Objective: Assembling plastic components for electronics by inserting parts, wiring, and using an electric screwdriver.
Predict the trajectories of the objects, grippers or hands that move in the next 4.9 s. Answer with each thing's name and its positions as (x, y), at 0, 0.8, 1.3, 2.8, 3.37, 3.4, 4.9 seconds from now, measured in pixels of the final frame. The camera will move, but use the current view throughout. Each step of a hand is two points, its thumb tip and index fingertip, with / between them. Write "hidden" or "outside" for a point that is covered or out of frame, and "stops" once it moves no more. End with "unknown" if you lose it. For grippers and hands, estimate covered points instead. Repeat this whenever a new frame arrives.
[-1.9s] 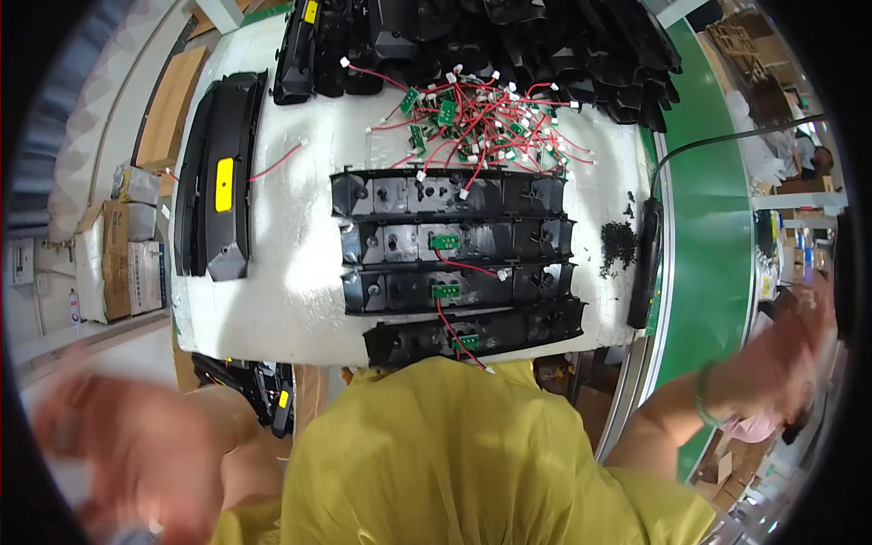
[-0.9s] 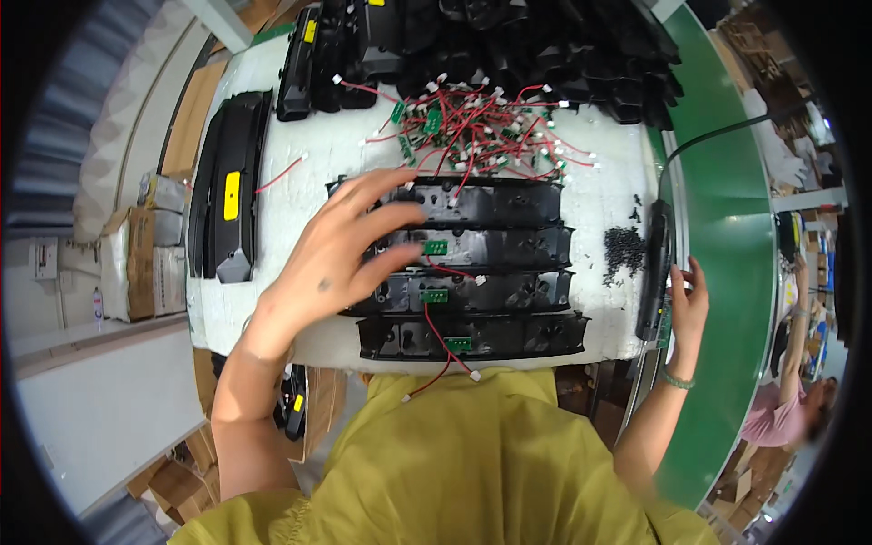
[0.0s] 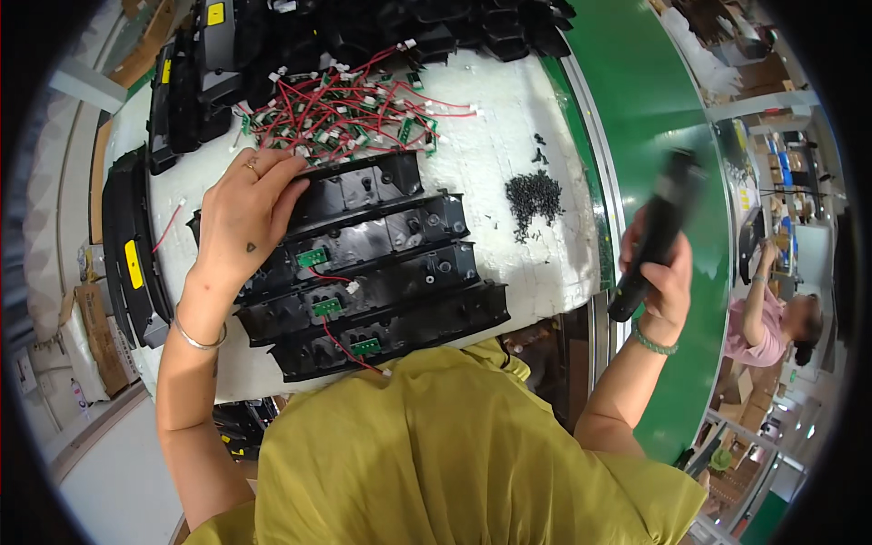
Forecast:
black electric screwdriver: (657, 234) (623, 205) (643, 230) (635, 369) (644, 375) (644, 375) (711, 336)
left hand: (297, 181)/(300, 161) (334, 200)/(338, 185) (470, 234)/(474, 214) (468, 279)/(463, 262) (473, 282)/(464, 261) (473, 282)/(464, 261) outside
right hand: (647, 264)/(643, 205) (621, 177)/(636, 145) (662, 212)/(683, 159) (679, 431)/(756, 383) (684, 441)/(756, 396) (683, 441)/(756, 397) (718, 348)/(771, 296)

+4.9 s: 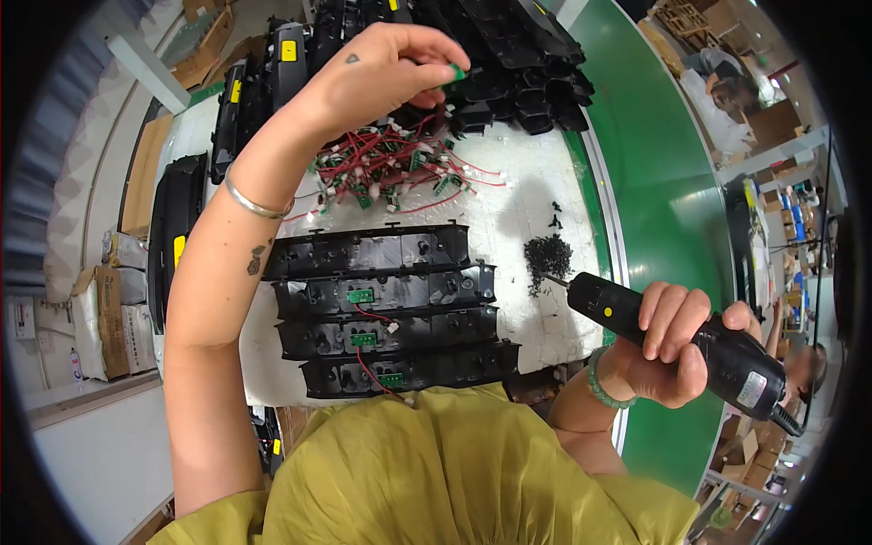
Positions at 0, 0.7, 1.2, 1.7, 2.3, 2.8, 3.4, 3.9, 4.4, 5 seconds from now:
black electric screwdriver: (674, 341) (493, 299) (377, 238) (350, 249) (382, 266) (617, 290) (629, 328) (596, 359) (404, 275) (343, 249)
green circuit board with red wire: (455, 74) (326, 244) (336, 252) hidden hidden (339, 256) (339, 256) (339, 256) (339, 256) (354, 255)
left hand: (453, 77)/(459, 74) (325, 244)/(326, 233) (343, 255)/(333, 244) (332, 258)/(336, 246) (339, 256)/(336, 243) (312, 250)/(312, 223) (420, 276)/(437, 253) (453, 298)/(450, 283) (322, 246)/(323, 227) (349, 262)/(345, 247)
right hand: (691, 362)/(736, 312) (536, 318)/(559, 200) (353, 242)/(387, 152) (331, 262)/(350, 192) (318, 267)/(317, 219) (632, 268)/(643, 240) (687, 353)/(710, 298) (658, 426)/(711, 369) (413, 304)/(448, 199) (327, 257)/(342, 195)

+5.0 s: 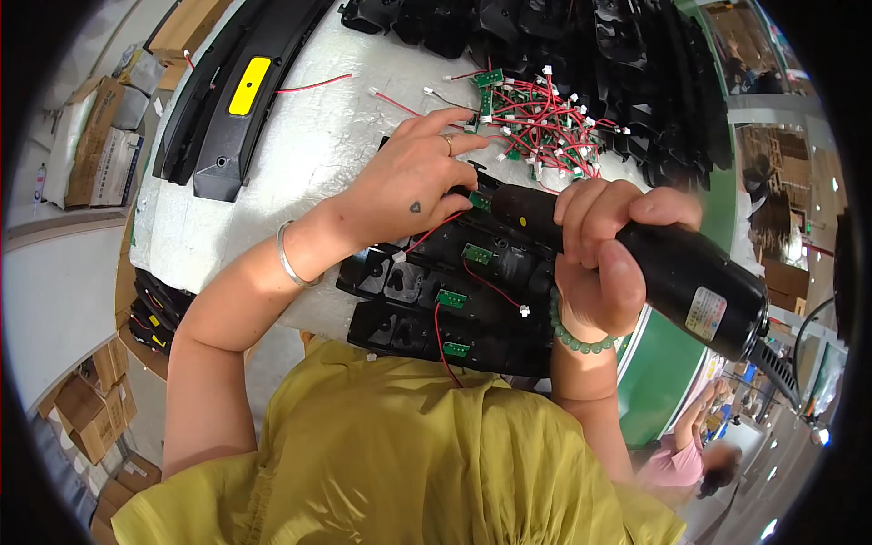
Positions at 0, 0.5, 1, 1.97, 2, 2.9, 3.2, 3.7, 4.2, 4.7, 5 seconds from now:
black electric screwdriver: (629, 255) (612, 261) (706, 344) (678, 419) (679, 419) (678, 412) (655, 290) (613, 285) (585, 285) (637, 284) (679, 337)
left hand: (463, 204)/(469, 186) (460, 206)/(468, 190) (443, 194)/(453, 176) (578, 327)/(600, 313) (584, 333)/(606, 320) (532, 273)/(565, 257) (468, 178)/(476, 161) (467, 184)/(466, 177) (468, 185)/(467, 181) (464, 192)/(466, 183) (416, 308)/(434, 280)
right hand: (604, 247)/(654, 205) (541, 245)/(601, 218) (715, 345)/(741, 317) (697, 441)/(720, 422) (699, 448)/(722, 429) (674, 445)/(715, 429) (655, 297)/(690, 245) (578, 286)/(633, 249) (523, 297)/(582, 269) (664, 292)/(688, 250) (702, 320)/(700, 301)

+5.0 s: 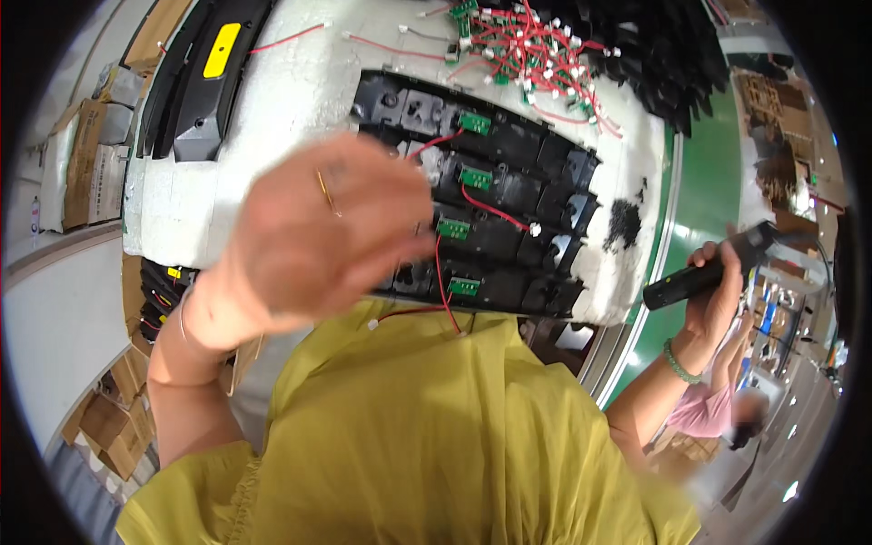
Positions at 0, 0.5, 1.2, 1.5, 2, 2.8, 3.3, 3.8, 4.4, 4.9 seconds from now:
black electric screwdriver: (706, 270) (644, 265) (682, 255) stops
long black plastic housing half: (477, 127) (477, 127) (477, 127) (477, 127) (477, 127) hidden (168, 79) (178, 44) stops
long black plastic housing half: (480, 180) (480, 180) (480, 180) (480, 180) (480, 180) (472, 163) (463, 168) (493, 179) (493, 179) (491, 195)
long black plastic housing half: (466, 232) (466, 232) (466, 232) (466, 232) (466, 232) (466, 232) (466, 232) (462, 255) (532, 113) (477, 175)
long black plastic housing half: (470, 285) (453, 326) (490, 125) (486, 122) (491, 130) hidden (174, 53) (168, 46) stops
left hand: (410, 236)/(426, 198) (378, 337)/(398, 287) (431, 91)/(439, 67) (462, 143)/(504, 93) (460, 151)/(500, 96) unknown
right hand: (728, 251)/(723, 232) (647, 259)/(668, 248) (529, 168)/(546, 109) (517, 165)/(525, 109) (512, 171)/(525, 119) (502, 215)/(499, 152) (531, 229)/(513, 190) (524, 307)/(519, 288) (570, 179)/(596, 107) (495, 217)/(502, 145)

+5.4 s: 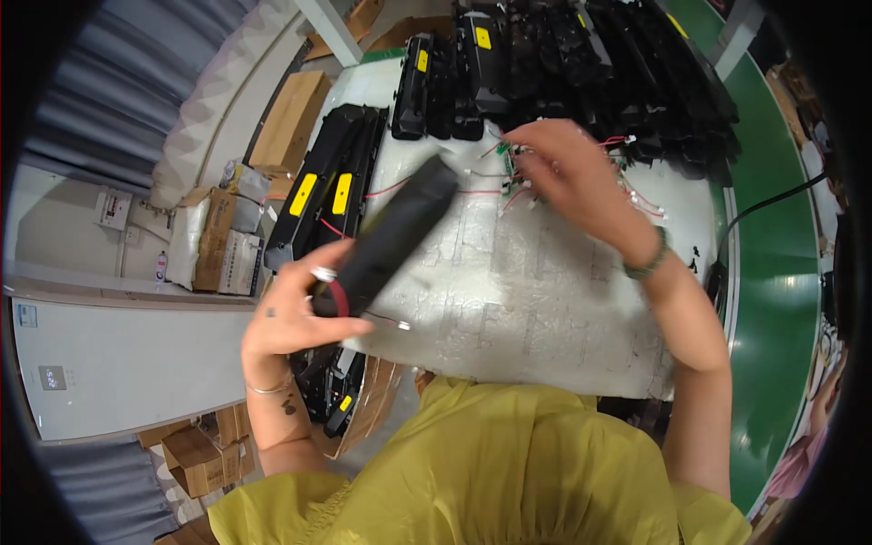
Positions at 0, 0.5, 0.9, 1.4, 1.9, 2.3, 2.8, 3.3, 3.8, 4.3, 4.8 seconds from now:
long black plastic housing half: (392, 248) (395, 217) (400, 194) (396, 204) (393, 213) stops
long black plastic housing half: (379, 237) (385, 215) (391, 194) (388, 201) (384, 209) stops
pile of red-wired circuit boards: (579, 170) (615, 186) (637, 184) (624, 194) stops
long black plastic housing half: hidden hidden hidden hidden (449, 85) (446, 95) (503, 107) (492, 287) (478, 320) (498, 265) (520, 355)
long black plastic housing half: hidden hidden hidden hidden (411, 76) (383, 56) (363, 47) (561, 356) (523, 375) (544, 303) (558, 240)
long black plastic housing half: hidden hidden hidden hidden (408, 73) (380, 56) (375, 44) (572, 255) (557, 301) (529, 286) (531, 295)
long black plastic housing half: (414, 84) (414, 84) (414, 84) (426, 68) (403, 69) (376, 54) (382, 42) (565, 245) (545, 291) (532, 275) (526, 318)
left hand: (373, 322)/(364, 244) (409, 222)/(385, 158) (410, 204)/(381, 154) (445, 82)/(402, 70) (419, 67)/(382, 72) (371, 40)/(379, 43) (361, 20)/(402, 27) (474, 280)/(518, 274) (485, 300)/(540, 300) (468, 313)/(504, 256) (506, 345)/(542, 269)
right hand: (524, 172)/(511, 148) (551, 221)/(555, 205) (589, 222)/(594, 207) (463, 184)/(451, 142) (446, 157)/(438, 130) (450, 146)/(445, 112) (496, 223)/(484, 176) (542, 336)/(541, 303) (566, 375)/(581, 349) (567, 231)/(565, 216) (563, 370)/(549, 321)

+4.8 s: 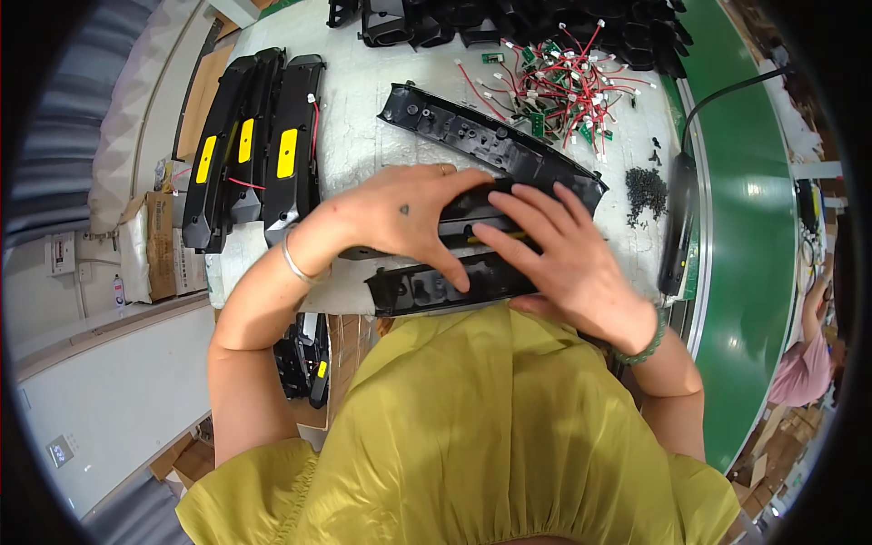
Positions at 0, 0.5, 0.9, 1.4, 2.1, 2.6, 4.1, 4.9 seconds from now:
long black plastic housing half: (470, 279) (487, 275) (484, 293) (476, 292) (508, 304) (508, 304) (494, 250) (487, 252)
long black plastic housing half: (490, 143) (490, 143) (490, 143) (490, 143) (490, 143) (474, 133) (486, 161) (523, 164)
long black plastic housing half: (470, 207) (492, 189) (477, 185) (477, 185) (468, 193) (488, 198) (491, 206) (501, 204)
long black plastic housing half: (470, 236) (487, 221) (476, 231) (370, 252) (374, 275) (373, 305) (471, 298) (471, 298)
left hand: (454, 271)/(480, 177) (461, 236)/(458, 197) (432, 255)/(424, 229) (379, 244)/(371, 170) (406, 253)/(410, 236) (373, 336)/(398, 295) (410, 202)/(379, 146) (639, 136)/(646, 131)
right hand: (527, 289)/(497, 234) (514, 300)/(512, 282) (507, 312)/(509, 288) (508, 321)/(502, 285) (542, 209)/(531, 189) (528, 173)/(527, 134) (603, 186)/(593, 161) (676, 211)/(694, 196)

